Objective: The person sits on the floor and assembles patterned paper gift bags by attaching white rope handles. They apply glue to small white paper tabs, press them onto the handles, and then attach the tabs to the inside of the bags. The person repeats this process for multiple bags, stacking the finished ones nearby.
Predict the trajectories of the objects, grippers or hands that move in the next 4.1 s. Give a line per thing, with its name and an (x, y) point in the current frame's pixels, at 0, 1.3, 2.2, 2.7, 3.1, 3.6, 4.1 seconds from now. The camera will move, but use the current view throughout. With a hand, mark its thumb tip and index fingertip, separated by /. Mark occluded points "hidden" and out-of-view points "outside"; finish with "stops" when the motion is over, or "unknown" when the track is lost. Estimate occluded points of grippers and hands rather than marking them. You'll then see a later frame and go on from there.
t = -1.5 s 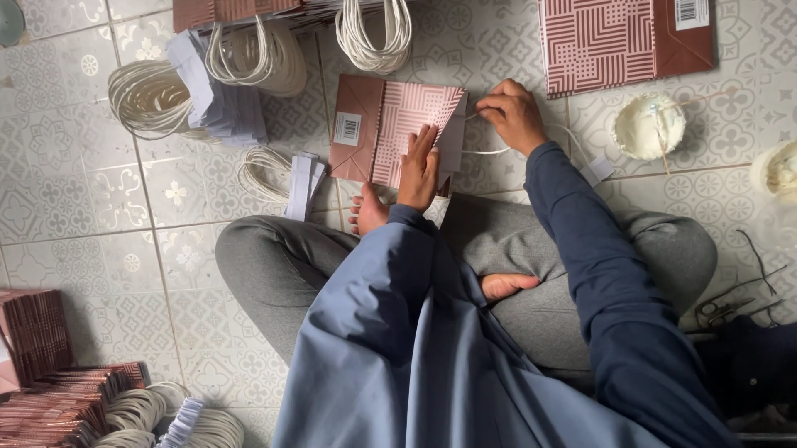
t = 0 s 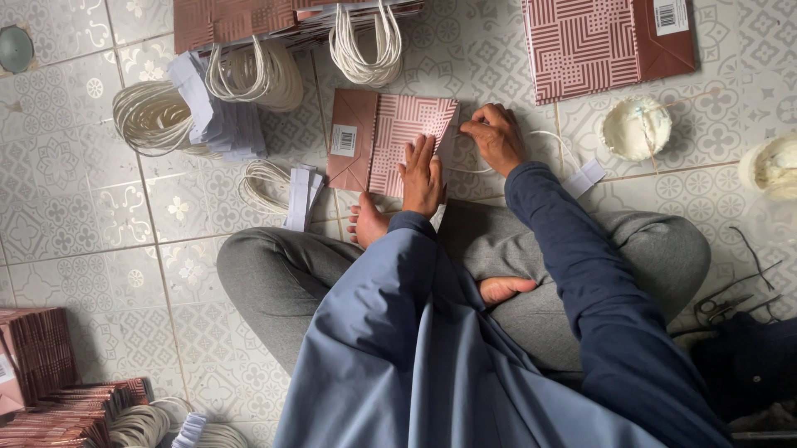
white rope handle with paper tab: (564, 157) (564, 157) (564, 157) (564, 157) (564, 157) (546, 137) (542, 177)
left hand: (438, 160)/(433, 136) (440, 161)/(433, 137) (447, 149)/(438, 135) (449, 149)/(453, 114) (453, 148)/(454, 114) (461, 147)/(456, 116) (525, 192)/(538, 188)
right hand: (464, 126)/(459, 130) (464, 128)/(461, 133) (463, 133)/(461, 137) (482, 196)/(483, 180) (495, 179)/(497, 178) (560, 129)/(558, 123) (562, 161)/(562, 153)

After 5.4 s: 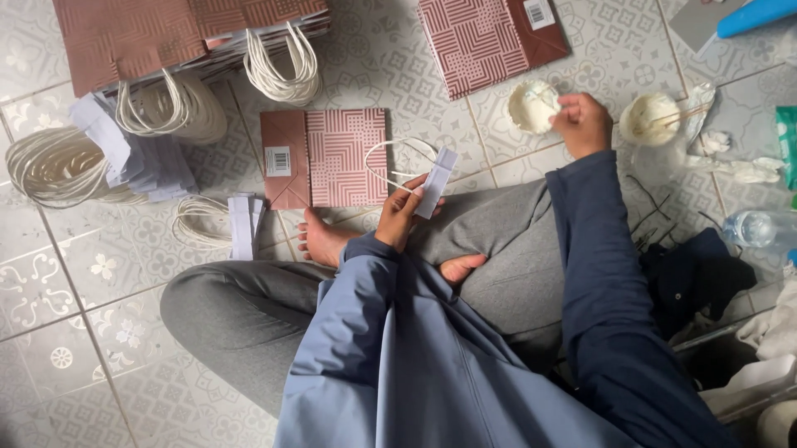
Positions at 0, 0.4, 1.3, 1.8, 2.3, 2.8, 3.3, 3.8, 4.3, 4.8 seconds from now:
white rope handle with paper tab: (412, 173) (403, 169) (394, 165) (398, 168) (384, 165) (385, 166) (388, 166) stops
thin glue applicator stick: (552, 106) (539, 107) (442, 163) (439, 183) (409, 224) (435, 152) (436, 162) (548, 103) (537, 111) (543, 103)
left hand: (422, 188)/(428, 175) (416, 184)/(422, 168) (405, 182)/(413, 167) (408, 184)/(416, 170) (399, 179)/(409, 164) (401, 181)/(411, 166) (404, 182)/(414, 167) stops
right hand: (551, 121)/(558, 104) (538, 108)/(535, 100) (458, 169)/(450, 163) (456, 178)/(448, 175) (420, 259)/(418, 234) (457, 160)/(447, 157) (459, 171)/(450, 166) (560, 101)/(575, 101) (543, 124)/(542, 115) (541, 109)/(538, 103)

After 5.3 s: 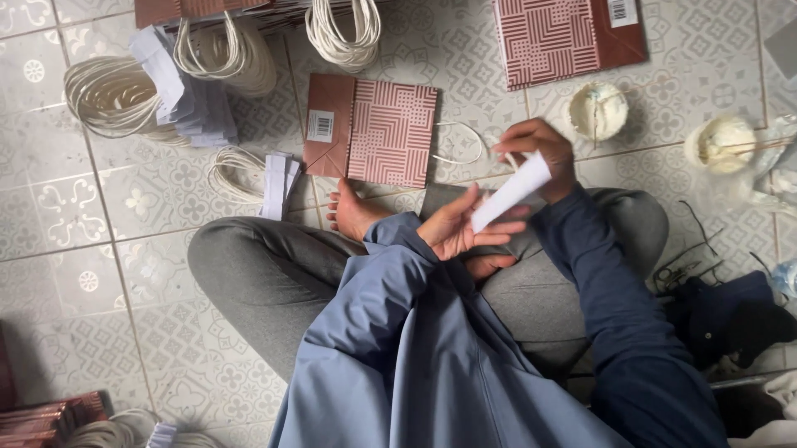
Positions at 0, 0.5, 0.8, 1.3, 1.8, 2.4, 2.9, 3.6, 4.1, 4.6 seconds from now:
patterned copper paper gift bag: (371, 129) (372, 129) (377, 136) (373, 135) (364, 127) (394, 126) stops
white rope handle with paper tab: (458, 143) (458, 143) (461, 156) (475, 135) (450, 120) (458, 120) (456, 121) (457, 131) stops
white rope handle with paper tab: (511, 182) (551, 114) (553, 111) (571, 103) (576, 120) (502, 156) (474, 133) (464, 148) stops
left hand: (479, 186)/(514, 196) (407, 119)/(422, 82) (407, 95)/(412, 98) (406, 175)/(404, 167) (428, 159)/(425, 130) (435, 145)/(438, 136) (433, 145)/(436, 124) (439, 150)/(442, 146) stops
right hand: (497, 158)/(499, 146) (556, 107)/(558, 103) (549, 109)/(550, 110) (575, 104)/(571, 104) (571, 105)/(566, 98) (515, 143)/(514, 136) (478, 115)/(477, 115) (463, 124)/(463, 127) stops

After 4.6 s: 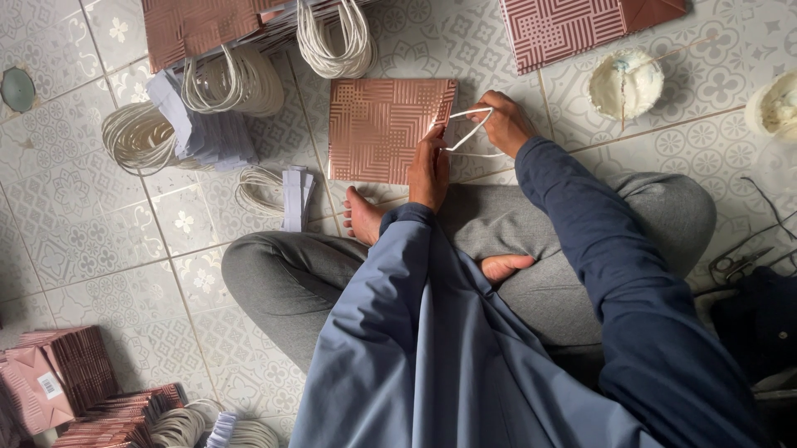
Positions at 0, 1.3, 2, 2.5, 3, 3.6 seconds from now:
white rope handle with paper tab: (468, 127) (481, 128) (482, 131) stops
left hand: (445, 152)/(446, 147) (456, 85)/(445, 63) (461, 81)/(445, 54) (466, 81)/(449, 53) stops
right hand: (473, 117)/(470, 118) (484, 113)/(470, 99) (495, 114)/(488, 106) (496, 114)/(488, 105) (496, 149)/(498, 131) (494, 155)/(496, 144)

